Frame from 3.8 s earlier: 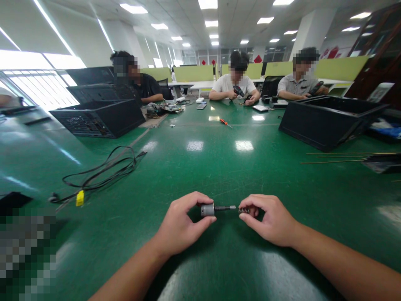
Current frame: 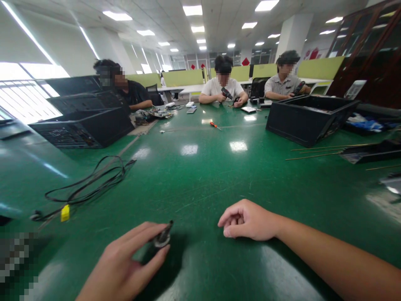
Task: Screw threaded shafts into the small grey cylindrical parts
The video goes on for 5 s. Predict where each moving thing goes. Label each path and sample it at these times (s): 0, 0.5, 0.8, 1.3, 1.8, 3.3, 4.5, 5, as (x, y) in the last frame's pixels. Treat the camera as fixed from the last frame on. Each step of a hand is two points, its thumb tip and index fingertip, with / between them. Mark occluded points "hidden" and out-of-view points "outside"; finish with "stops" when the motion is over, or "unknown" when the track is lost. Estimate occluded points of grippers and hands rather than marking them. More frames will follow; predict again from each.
grey cylindrical part with shaft: (162, 239) (213, 220) (216, 217) stops
dark threaded metal coil: (167, 231) (226, 218) (230, 217) (230, 217) (231, 216) stops
left hand: (179, 245)/(185, 229) (214, 227)/(222, 214) (219, 228)/(223, 214) (221, 227)/(224, 214) (219, 227)/(223, 214) stops
right hand: (224, 239)/(218, 230) (226, 233)/(223, 225) (225, 228)/(223, 223) (225, 224)/(223, 223) (225, 222)/(224, 223) (227, 222)/(226, 220) stops

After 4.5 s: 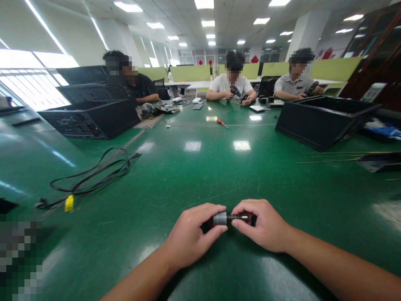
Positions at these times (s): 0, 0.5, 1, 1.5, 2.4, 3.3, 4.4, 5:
grey cylindrical part with shaft: (222, 218) (221, 218) (220, 218) (220, 217) (219, 216) (217, 214) (216, 213) (215, 211)
dark threaded metal coil: (238, 217) (239, 216) (239, 216) (240, 214) (241, 213) (241, 212) (243, 210) (246, 209)
right hand: (235, 224)/(233, 222) (235, 223)/(232, 222) (236, 222)/(233, 221) (235, 220)/(234, 220) (235, 219)/(234, 220) (236, 218)/(235, 219) (238, 215)/(238, 218) (239, 214)/(239, 216)

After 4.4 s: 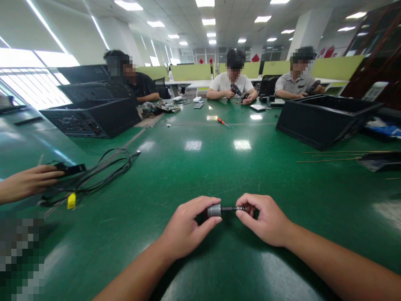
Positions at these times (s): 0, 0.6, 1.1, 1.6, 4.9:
grey cylindrical part with shaft: (216, 211) (215, 209) (214, 208) (213, 207) (46, 274)
right hand: (238, 213)/(238, 215) (239, 212)/(239, 214) (239, 210)/(240, 213) (239, 210)/(239, 212) (229, 244)/(221, 233)

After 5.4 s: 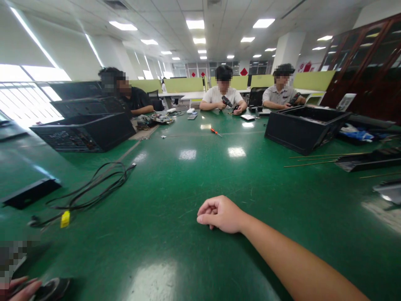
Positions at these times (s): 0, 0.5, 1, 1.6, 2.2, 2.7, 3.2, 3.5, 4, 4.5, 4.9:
grey cylindrical part with shaft: (110, 251) (142, 228) (195, 225) (197, 221) stops
dark threaded metal coil: hidden (142, 221) (208, 221) (210, 219) (212, 215) stops
right hand: (195, 225)/(200, 220) (201, 234)/(198, 210) (208, 238)/(205, 217) (210, 230)/(205, 222) (206, 223)/(206, 224) (208, 222)/(207, 222) (208, 223)/(208, 222) stops

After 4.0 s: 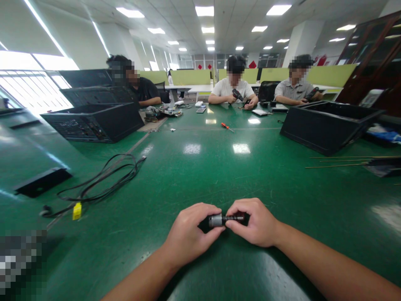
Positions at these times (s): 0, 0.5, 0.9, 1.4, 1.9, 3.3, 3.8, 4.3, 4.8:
grey cylindrical part with shaft: (217, 221) (217, 220) (217, 220) (216, 219) (215, 218) (212, 216) (211, 215) stops
dark threaded metal coil: (233, 218) (234, 217) (234, 217) (235, 216) (236, 214) (238, 213) (238, 212) stops
left hand: (221, 227)/(221, 215) (221, 227)/(221, 215) (221, 226)/(221, 215) (220, 225)/(220, 213) (219, 224)/(220, 212) (216, 222)/(216, 209) (215, 221)/(216, 208) stops
right hand: (229, 224)/(229, 223) (229, 223)/(230, 222) (230, 223)/(231, 222) (231, 222)/(232, 221) (232, 221)/(233, 221) (233, 218)/(234, 218) stops

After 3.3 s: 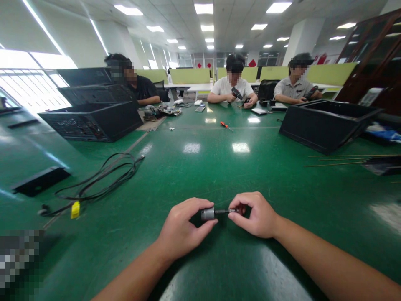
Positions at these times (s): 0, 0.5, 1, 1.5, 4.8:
grey cylindrical part with shaft: (210, 214) (209, 213) (209, 211) (208, 211) (80, 269)
right hand: (231, 216)/(232, 216) (231, 215)/(232, 215) (232, 214)/(233, 215) (232, 213)/(233, 214) (231, 226)/(218, 202)

